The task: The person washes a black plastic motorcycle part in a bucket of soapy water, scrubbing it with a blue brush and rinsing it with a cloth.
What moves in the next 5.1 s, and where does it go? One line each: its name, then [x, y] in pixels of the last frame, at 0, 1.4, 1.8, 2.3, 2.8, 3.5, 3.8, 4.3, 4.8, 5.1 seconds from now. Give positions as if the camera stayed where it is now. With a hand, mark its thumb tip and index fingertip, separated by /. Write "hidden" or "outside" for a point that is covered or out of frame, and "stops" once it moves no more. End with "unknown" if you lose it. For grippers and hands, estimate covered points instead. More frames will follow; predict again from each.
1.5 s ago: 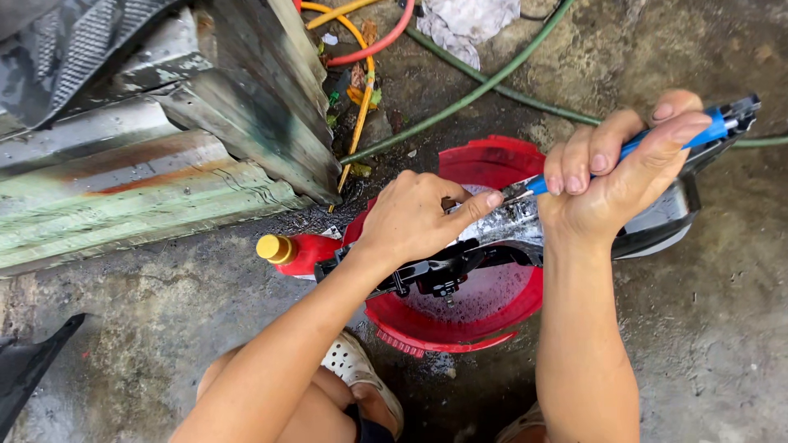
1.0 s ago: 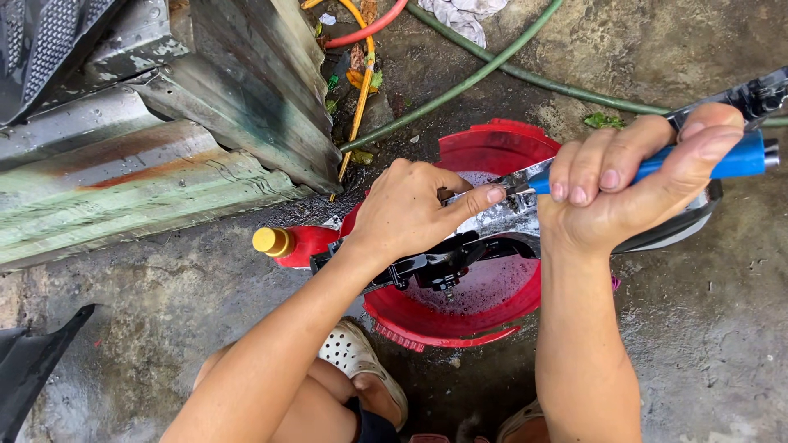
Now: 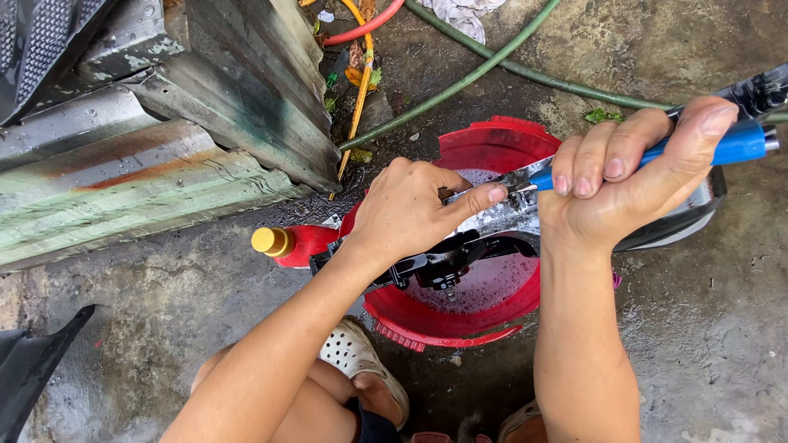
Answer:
blue utility knife: [643, 158] [628, 134] [588, 80] [574, 116] [606, 140] [544, 133] [562, 147] [566, 158] [553, 169] [595, 128]
black plastic motorcycle part: [527, 221] [516, 210] [509, 213] [505, 218] [499, 216] [516, 222] [518, 223] [512, 222] stops
left hand: [502, 192]/[463, 217] [490, 162]/[434, 213] [471, 150]/[450, 199] [468, 154]/[449, 198] [477, 177]/[470, 194] [489, 190]/[479, 183] [489, 190]/[471, 194] [495, 188]/[463, 200] [502, 191]/[451, 195] [490, 188]/[457, 203]
right hand: [722, 131]/[672, 108] [663, 80]/[665, 79] [540, 28]/[596, 41] [559, 63]/[594, 87] [623, 64]/[661, 81] [509, 86]/[560, 91] [537, 93]/[578, 108] [540, 107]/[586, 123] [497, 126]/[549, 129] [589, 74]/[632, 79]

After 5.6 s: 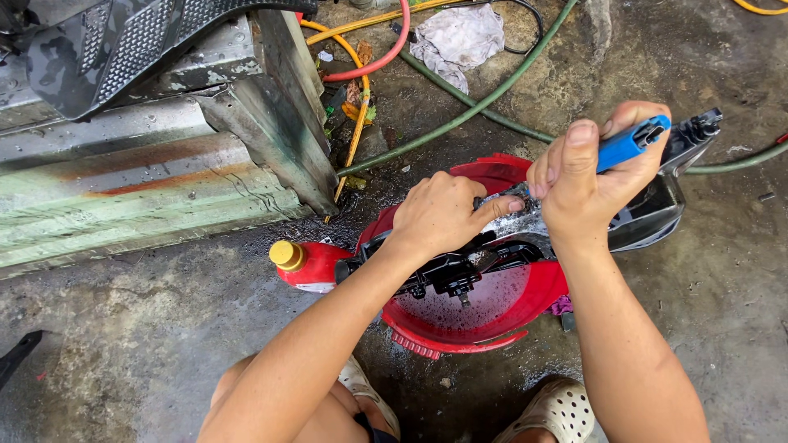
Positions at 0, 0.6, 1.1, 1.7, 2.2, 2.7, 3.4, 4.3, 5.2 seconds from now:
blue utility knife: [595, 159] [597, 155] [594, 157] [589, 158] [598, 162] [591, 169] [597, 171] [671, 122] [589, 262]
left hand: [522, 202]/[478, 215] [521, 205]/[478, 216] [521, 203]/[478, 214] [521, 203]/[475, 215] [522, 206]/[478, 214] [521, 200]/[475, 211] [528, 203]/[473, 215] [511, 174]/[468, 214] [513, 192]/[472, 222]
right hand: [590, 121]/[608, 134] [594, 114]/[611, 129] [588, 123]/[607, 132] [579, 122]/[600, 133] [588, 124]/[607, 136] [572, 130]/[602, 142] [573, 139]/[603, 144] [670, 65]/[702, 76] [583, 285]/[612, 283]

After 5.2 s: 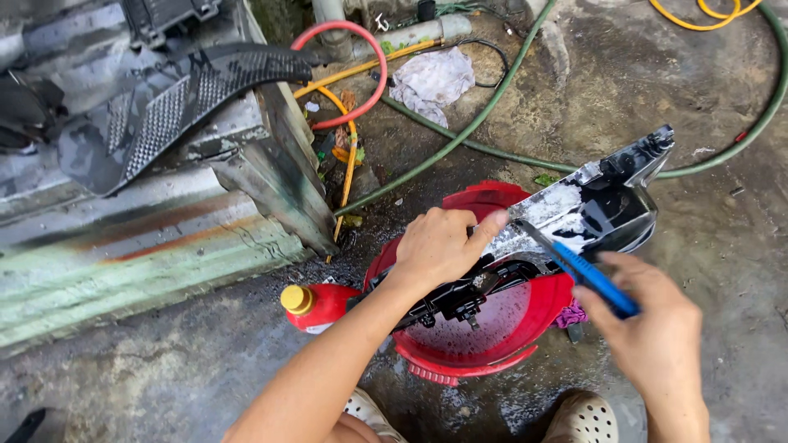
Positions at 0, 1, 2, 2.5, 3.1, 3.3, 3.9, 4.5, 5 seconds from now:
blue utility knife: [581, 271] [555, 298] [560, 302] [558, 301] [559, 303] [562, 302] [558, 290] [559, 302] [558, 300]
black plastic motorcycle part: [520, 241] [539, 246] [545, 248] [543, 247] [540, 246] stops
left hand: [503, 216]/[470, 247] [517, 278]/[487, 225] [541, 272]/[492, 241] [544, 272]/[493, 237] [542, 272]/[493, 239] [542, 270]/[493, 241] [545, 269]/[489, 236] [540, 273]/[491, 243] [539, 272]/[491, 241]
right hand: [580, 293]/[605, 287] [546, 316]/[551, 282] [550, 309]/[549, 284] [550, 311]/[551, 285] [551, 312]/[551, 287] [553, 310]/[549, 284] [547, 307]/[553, 276] [549, 311]/[549, 282] [550, 308]/[549, 281]

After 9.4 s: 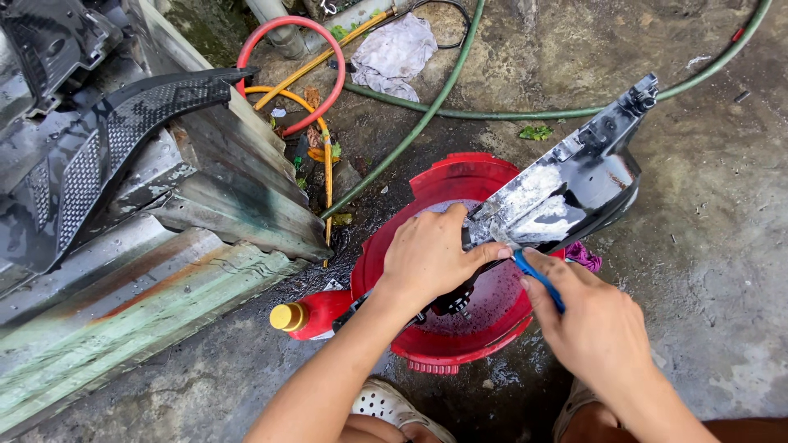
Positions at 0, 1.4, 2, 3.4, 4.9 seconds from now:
blue utility knife: [533, 272] [532, 265] [544, 263] [537, 261] [514, 295]
left hand: [510, 248]/[457, 225] [513, 247]/[451, 223] [520, 243]/[455, 225] [463, 201]/[449, 238] [423, 186]/[446, 195]
right hand: [528, 285]/[528, 253] [527, 283]/[532, 246] [537, 278]/[541, 243] [533, 267]/[532, 279] [508, 309]/[495, 279]

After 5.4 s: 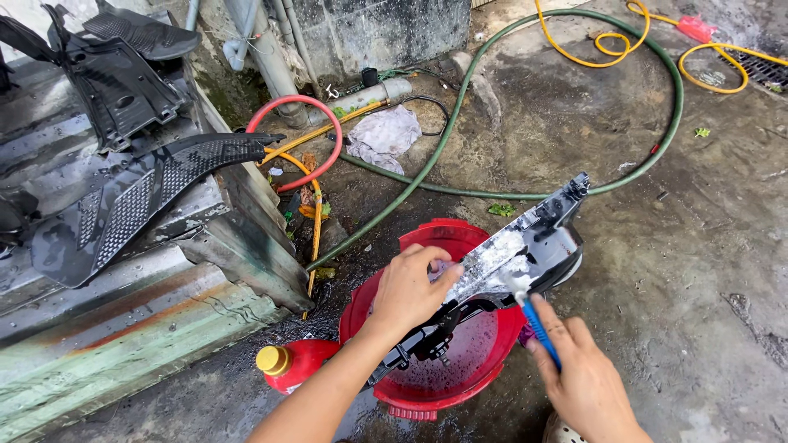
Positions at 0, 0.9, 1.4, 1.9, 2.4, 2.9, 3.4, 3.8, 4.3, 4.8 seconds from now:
blue utility knife: [537, 326] [541, 329] [531, 292] [500, 240] [420, 218] [422, 218] [414, 217] [423, 208] [425, 208] [419, 213]
black plastic motorcycle part: [483, 276] [480, 279] [482, 275] [466, 271] [464, 257] [460, 253] stops
left hand: [458, 268]/[451, 263] [453, 315]/[452, 254] [446, 317]/[434, 271] [425, 265]/[417, 269] [405, 254]/[400, 264] [397, 257]/[399, 264] [399, 254]/[398, 266] stops
right hand: [529, 347]/[539, 292] [558, 348]/[534, 313] [548, 316]/[513, 268] [506, 202]/[483, 200] [403, 214]/[401, 196] [408, 212]/[401, 197] [399, 210]/[391, 204] [414, 194]/[403, 191] [415, 199]/[403, 196] [410, 206]/[398, 201]

